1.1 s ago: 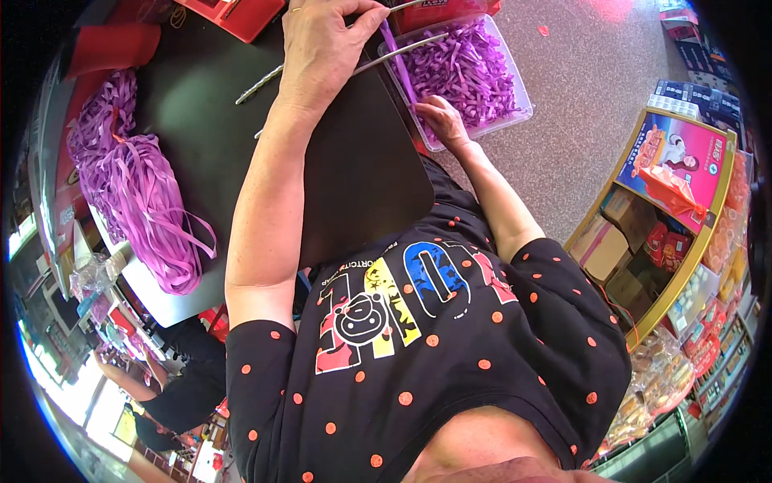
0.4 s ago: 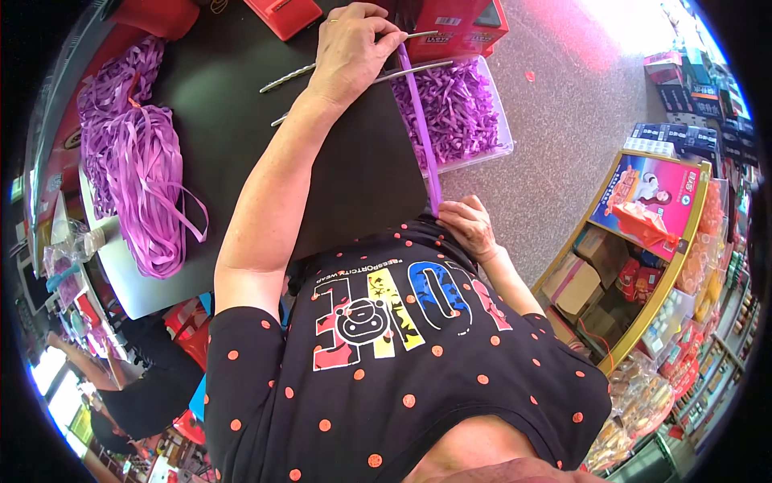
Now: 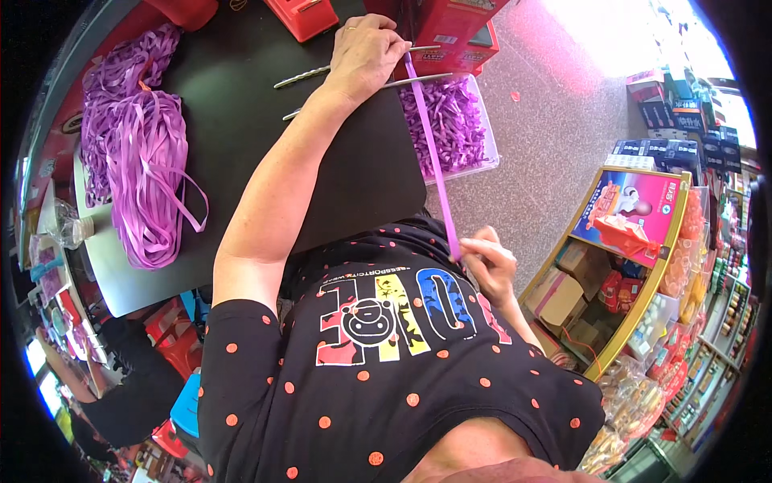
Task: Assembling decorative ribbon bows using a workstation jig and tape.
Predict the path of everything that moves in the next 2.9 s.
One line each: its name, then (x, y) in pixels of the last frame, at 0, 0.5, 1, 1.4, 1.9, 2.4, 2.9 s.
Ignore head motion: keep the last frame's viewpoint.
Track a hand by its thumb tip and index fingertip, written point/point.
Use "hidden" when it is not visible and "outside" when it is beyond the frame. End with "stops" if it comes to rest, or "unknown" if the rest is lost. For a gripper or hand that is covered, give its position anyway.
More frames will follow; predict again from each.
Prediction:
purple ribbon strip: (432, 151) (431, 17) (397, 16) (395, 28) (415, 93) (422, 113) (432, 77)
left hand: (405, 45)/(399, 42) (404, 51)/(402, 47) (397, 62)/(398, 53) stops

